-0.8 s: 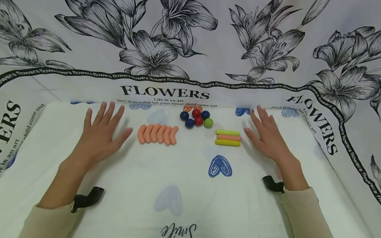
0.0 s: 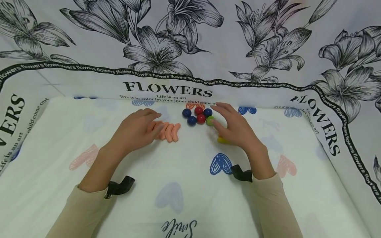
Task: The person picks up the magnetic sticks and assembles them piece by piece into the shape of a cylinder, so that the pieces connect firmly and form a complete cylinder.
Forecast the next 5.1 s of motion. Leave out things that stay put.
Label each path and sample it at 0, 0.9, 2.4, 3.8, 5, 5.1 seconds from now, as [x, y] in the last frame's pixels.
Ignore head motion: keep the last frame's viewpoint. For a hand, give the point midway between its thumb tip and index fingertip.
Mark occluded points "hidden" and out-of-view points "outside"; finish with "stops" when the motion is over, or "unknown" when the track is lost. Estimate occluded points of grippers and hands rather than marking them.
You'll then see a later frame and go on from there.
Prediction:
blue magnetic ball: [192, 121] [191, 121] [192, 127] [191, 123] [187, 128] [187, 129]
curved peach magnetic stick: [175, 132] [177, 132] [182, 135] [174, 134] [179, 143] [180, 144]
left hand: [157, 121] [174, 127] [176, 136] [174, 132] [177, 138] [178, 139]
right hand: [207, 115] [188, 122] [186, 127] [186, 124] [182, 127] [182, 128]

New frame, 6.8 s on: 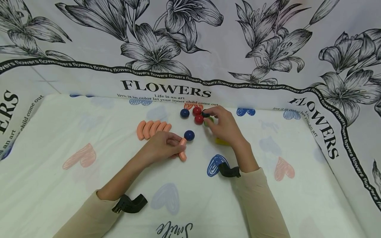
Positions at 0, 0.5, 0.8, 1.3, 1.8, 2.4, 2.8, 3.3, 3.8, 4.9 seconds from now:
blue magnetic ball: [189, 136] [190, 136] [189, 135] [189, 138] [190, 139] [187, 145] [186, 145] [186, 144] [185, 145] [182, 146]
blue magnetic ball: [206, 114] [206, 113] [207, 112] [211, 111] [217, 108] [203, 149] [193, 165] [193, 171] [191, 172] [201, 167]
curved peach magnetic stick: [182, 150] [182, 150] [181, 150] [182, 152] [184, 154] [182, 161] [181, 160] [181, 160] [181, 161] [186, 162]
left hand: [180, 145] [181, 146] [179, 145] [181, 145] [182, 147] [179, 154] [178, 153] [177, 152] [177, 153] [175, 158]
right hand: [200, 116] [204, 115] [203, 111] [204, 111] [210, 108] [197, 151] [187, 168] [187, 174] [185, 176] [191, 170]

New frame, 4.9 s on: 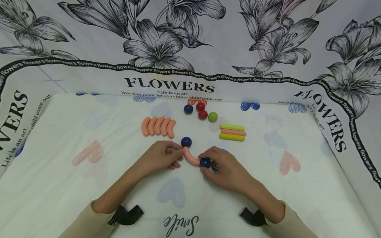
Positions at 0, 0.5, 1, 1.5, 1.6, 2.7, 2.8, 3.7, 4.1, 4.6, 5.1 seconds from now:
blue magnetic ball: [186, 142] [186, 142] [186, 142] [187, 145] [186, 145] [184, 150] stops
blue magnetic ball: [205, 163] [208, 160] [211, 156] [213, 154] [212, 154] [211, 155] [212, 155] [211, 155] [211, 155] [211, 153] [210, 151]
curved peach magnetic stick: [190, 158] [192, 157] [194, 156] [197, 157] stops
curved peach magnetic stick: [170, 129] [170, 129] [176, 125] [177, 126] [177, 126] [180, 128] [181, 128] [185, 133] stops
left hand: [179, 154] [168, 138] [171, 124] [171, 127] [171, 126] [178, 128] [179, 127] [186, 130] [187, 132] stops
right hand: [196, 166] [199, 162] [203, 159] [207, 157] [207, 156] [206, 157] [206, 157] [206, 157] [206, 157] [206, 154] [205, 152]

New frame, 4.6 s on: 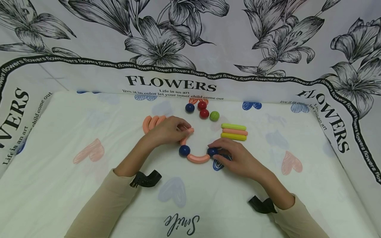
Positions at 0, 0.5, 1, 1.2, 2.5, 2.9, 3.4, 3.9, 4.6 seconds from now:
blue magnetic ball: [190, 108] [190, 108] [190, 108] [190, 108] [190, 108] [189, 107] [189, 107] [189, 109] [197, 113]
right hand: [207, 153] [207, 152] [207, 150] [207, 150] [189, 111] [181, 105] [180, 109] [182, 110] [191, 115]

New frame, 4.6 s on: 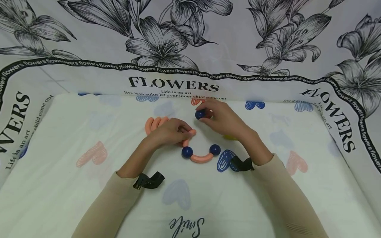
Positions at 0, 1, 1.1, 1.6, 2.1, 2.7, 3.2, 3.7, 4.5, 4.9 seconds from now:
blue magnetic ball: [187, 152] [187, 152] [187, 152] [187, 152] [187, 152] [187, 152] [187, 152] [190, 156] [197, 163] [200, 163]
blue magnetic ball: [215, 150] [215, 150] [215, 150] [215, 150] [215, 150] [215, 150] [214, 149] [214, 144] [211, 139] [211, 139]
blue magnetic ball: [200, 114] [203, 127] [202, 127] [202, 130] [202, 131] [201, 132] [201, 132] [196, 131] [189, 137] [189, 139]
curved peach magnetic stick: [202, 159] [202, 159] [202, 159] [202, 159] [202, 159] [202, 159] [202, 159] [206, 158] [211, 155] [212, 156]
curved peach magnetic stick: [188, 137] [189, 137] [189, 138] [189, 138] [188, 138] [188, 139] [188, 138] [186, 142] [187, 153] [189, 155]
left hand: [190, 136] [191, 136] [190, 136] [191, 135] [190, 136] [189, 137] [189, 136] [184, 141] [176, 150] [176, 153]
right hand: [194, 116] [199, 128] [198, 130] [197, 131] [196, 131] [200, 129] [204, 149] [206, 145] [204, 140] [207, 139]

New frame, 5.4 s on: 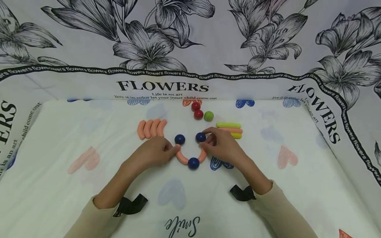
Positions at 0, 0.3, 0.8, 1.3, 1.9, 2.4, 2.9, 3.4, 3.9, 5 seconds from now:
blue magnetic ball: [193, 163] [199, 162] [198, 162] [200, 160] [207, 153] stops
blue magnetic ball: [201, 138] [198, 135] [198, 135] [198, 134] [194, 130] stops
blue magnetic ball: [180, 139] [179, 142] [178, 143] [178, 142] [181, 146] [181, 146] [182, 147] [182, 147] [182, 147] [181, 153]
curved peach magnetic stick: [203, 154] [204, 150] [205, 146] [205, 143] [205, 137] stops
curved peach magnetic stick: [180, 156] [184, 159] [182, 158] [184, 157] [192, 157] [193, 157] [194, 158] [194, 158] [194, 158] [195, 161]
curved peach magnetic stick: [160, 128] [160, 128] [160, 128] [164, 123] [164, 125] [169, 128] [174, 128] [176, 132] [179, 132] [178, 139]
left hand: [168, 155] [172, 160] [155, 139] [160, 127] [160, 127] [167, 129] [176, 126] [178, 130] [180, 129] [179, 136]
right hand: [197, 139] [196, 138] [193, 154] [191, 163] [200, 156] stops

